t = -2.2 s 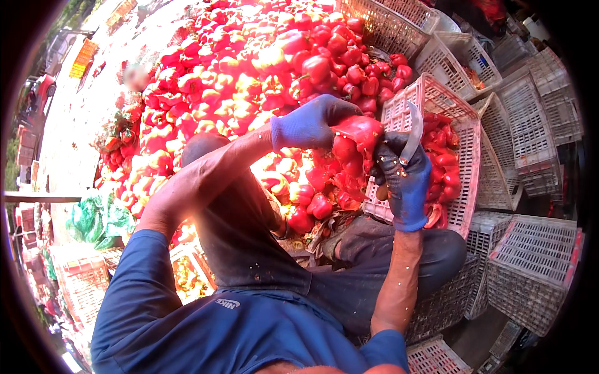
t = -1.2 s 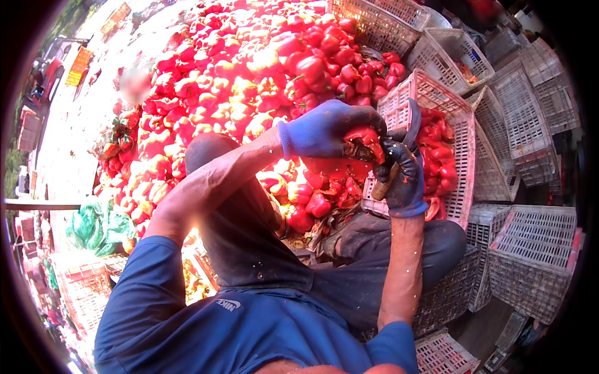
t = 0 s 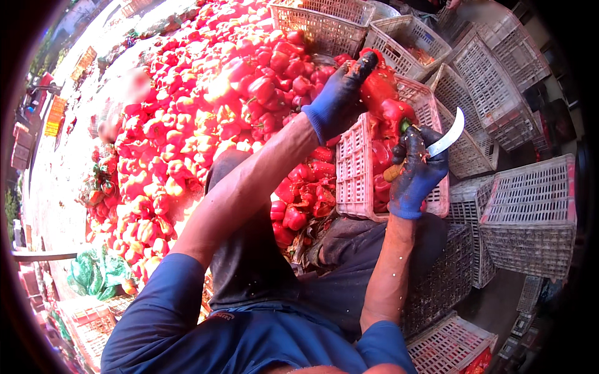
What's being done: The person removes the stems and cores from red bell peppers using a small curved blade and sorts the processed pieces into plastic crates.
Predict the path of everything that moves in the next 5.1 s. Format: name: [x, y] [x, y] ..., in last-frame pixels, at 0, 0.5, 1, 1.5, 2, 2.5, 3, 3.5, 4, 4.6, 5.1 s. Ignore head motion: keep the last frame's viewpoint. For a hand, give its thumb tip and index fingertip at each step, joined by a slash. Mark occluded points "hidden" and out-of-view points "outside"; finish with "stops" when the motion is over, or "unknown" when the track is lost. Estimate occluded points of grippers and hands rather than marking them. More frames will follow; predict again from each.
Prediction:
curved knife with wooden handle: [431, 151] [405, 151] [383, 139] [360, 147] [368, 150] [380, 144] [376, 143] [368, 147] [371, 142] [363, 147] [347, 141]
red bell pepper: [386, 101] [377, 122] [353, 126] [339, 134] [341, 142] [345, 130] [342, 135] [336, 125] [340, 127] [342, 131] [319, 113]
left hand: [367, 55]/[383, 63] [386, 122]/[389, 124] [346, 111]/[352, 119] [343, 128]/[347, 130] [340, 124]/[344, 125] [350, 140]/[349, 119] [343, 146]/[352, 128] [344, 123]/[350, 125] [340, 125]/[336, 123] [333, 118]/[342, 132] [302, 99]/[330, 111]
right hand: [409, 133]/[415, 129] [383, 140]/[391, 131] [358, 134]/[365, 118] [340, 144]/[352, 117] [361, 137]/[351, 127] [359, 132]/[366, 131] [365, 128]/[361, 123] [342, 137]/[345, 125] [347, 138]/[348, 122] [342, 138]/[343, 137] [328, 137]/[337, 124]

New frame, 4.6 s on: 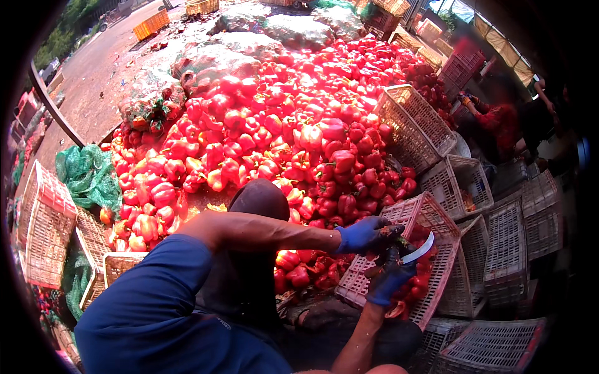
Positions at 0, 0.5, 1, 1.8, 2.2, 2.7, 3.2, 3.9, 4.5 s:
curved knife with wooden handle: [404, 259] [397, 250] [403, 252] [430, 260] [434, 252] [437, 265] [426, 262] [402, 260] [451, 290]
red bell pepper: [397, 239] [388, 217] [386, 220] [382, 234] [126, 274] hidden hidden hidden hidden
red bell pepper: hidden hidden hidden hidden hidden [227, 233] [234, 216] [379, 209] [376, 213]
left hand: [399, 228]/[394, 239] [385, 199]/[395, 219] [387, 205]/[398, 222] [387, 237]/[386, 243] [135, 279]/[134, 267] [214, 220]/[212, 211] [233, 221]/[234, 218] [367, 212]/[385, 201] [364, 216]/[374, 208]
right hand: [394, 244]/[395, 244] [386, 238]/[398, 234] [393, 239]/[408, 228] [422, 255]/[424, 236] [424, 247]/[424, 230] [429, 262]/[432, 248] [419, 257]/[416, 248] [379, 246]/[400, 230] [459, 273]/[449, 268]

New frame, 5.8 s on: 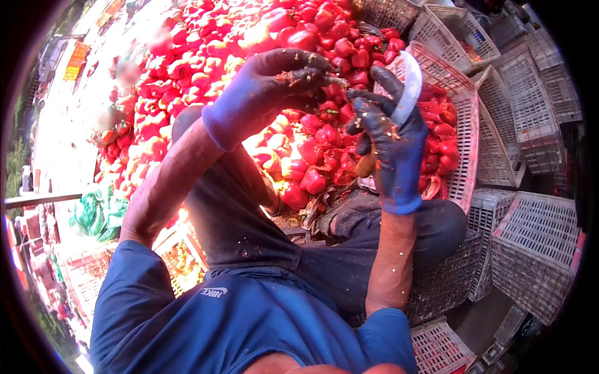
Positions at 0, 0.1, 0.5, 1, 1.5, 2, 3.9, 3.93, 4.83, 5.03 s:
curved knife with wooden handle: [397, 120] [429, 128] [463, 139] [437, 126] [389, 118] [349, 116] [497, 123] [501, 127] [411, 108] [377, 102]
red bell pepper: hidden hidden hidden hidden [256, 116] [295, 116] [467, 100] [471, 105] hidden hidden
red bell pepper: hidden hidden hidden hidden hidden hidden hidden hidden [236, 104] [277, 52]
left hand: [312, 73]/[325, 67] [228, 82]/[241, 70] [150, 222]/[150, 216] [239, 162]/[238, 159] [258, 121]/[263, 115] [281, 123]/[288, 115] [208, 115]/[209, 106] [210, 136]/[208, 126] [235, 110]/[234, 90] [277, 74]/[276, 33]
right hand: [360, 106]/[373, 76] [404, 106]/[406, 83] [463, 126]/[450, 103] [427, 109]/[422, 97] [370, 104]/[372, 96] [324, 120]/[329, 114] [460, 114]/[476, 88] [466, 119]/[481, 96] [394, 101]/[393, 86] [360, 95]/[369, 67]

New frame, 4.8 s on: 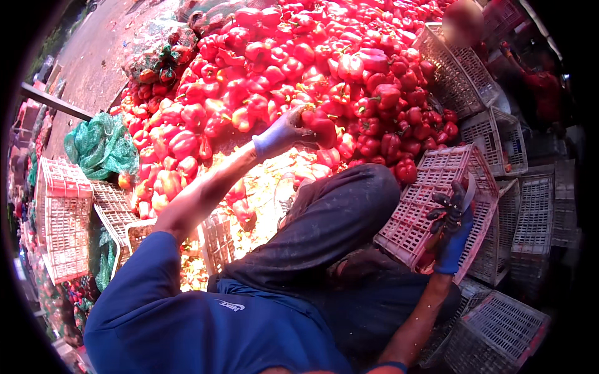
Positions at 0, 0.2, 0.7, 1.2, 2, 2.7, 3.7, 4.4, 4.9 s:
curved knife with wooden handle: [462, 208] [454, 202] [443, 215] [445, 209] [437, 209] [436, 210] hidden [449, 211] [426, 206]
red bell pepper: [319, 128] [406, 121] [439, 175] [432, 176] [420, 182] [421, 194] [415, 182] [420, 188] [412, 194]
left hand: [319, 136]/[320, 112] [399, 141]/[412, 102] [434, 193]/[453, 150] [432, 189]/[450, 149] [427, 185]/[429, 161] [415, 213]/[442, 168] [405, 196]/[406, 183] [419, 180]/[417, 177] [402, 197]/[408, 168]
right hand: [456, 198]/[455, 182] [451, 196]/[457, 169] [428, 209]/[447, 178] [434, 201]/[449, 169] [408, 202]/[434, 175] [413, 210]/[440, 176] [426, 196]/[435, 183] [420, 199]/[436, 182] [405, 207]/[406, 193]

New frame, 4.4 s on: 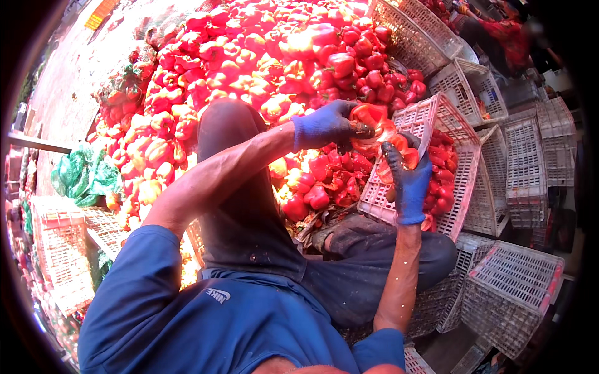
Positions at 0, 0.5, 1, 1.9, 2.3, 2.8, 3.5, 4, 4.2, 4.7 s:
curved knife with wooden handle: [417, 157] [391, 156] [407, 152] [383, 140] [371, 135] [457, 172] [383, 81] [501, 166] [431, 149] [421, 156]
red bell pepper: [380, 138] [373, 147] [379, 142] [372, 132] [367, 122] [432, 144] [307, 63] [468, 152] hidden hidden
left hand: [374, 129]/[374, 129] [361, 151]/[365, 122] [361, 148]/[374, 122] [363, 133]/[367, 127] [368, 119]/[367, 106] [362, 85]/[363, 87] [360, 66]/[363, 66] [340, 82]/[338, 71] [382, 122]/[375, 90] [389, 147]/[398, 137]
right hand: [382, 150]/[397, 131] [367, 160]/[367, 147] [370, 150]/[387, 129] [364, 140]/[384, 128] [368, 136]/[390, 118] [429, 145]/[445, 138] [331, 113]/[331, 61] [482, 147]/[501, 138] [404, 133]/[420, 111] [400, 136]/[408, 124]

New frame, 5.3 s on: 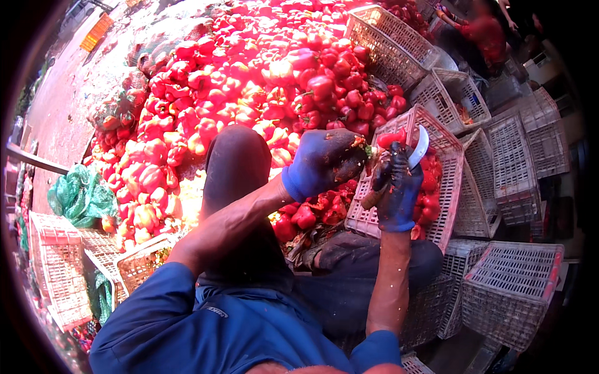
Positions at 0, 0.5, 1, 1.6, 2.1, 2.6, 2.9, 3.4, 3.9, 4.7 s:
curved knife with wooden handle: [408, 165] [473, 197] [454, 191] [431, 178] [404, 164] [371, 163] [395, 164] [391, 172] [396, 168] [419, 172]
large red bell pepper: hidden hidden [341, 130] [332, 108] [385, 117] [367, 109] [356, 110] [357, 146] [375, 147] [371, 144]
left hand: [358, 159]/[362, 151] [146, 264]/[141, 261] [287, 96]/[286, 80] [337, 117]/[330, 106] [383, 144]/[381, 100] [370, 116]/[362, 90] [358, 111]/[357, 91] [356, 128]/[374, 131] [363, 137]/[359, 145] [371, 148]/[369, 111]
right hand: [401, 149]/[394, 156] [463, 188]/[469, 189] [438, 180]/[444, 176] [415, 170]/[426, 164] [390, 156]/[414, 139] [355, 157]/[380, 140] [369, 148]/[387, 131] [374, 152]/[383, 135] [376, 152]/[390, 141] [400, 158]/[419, 142]

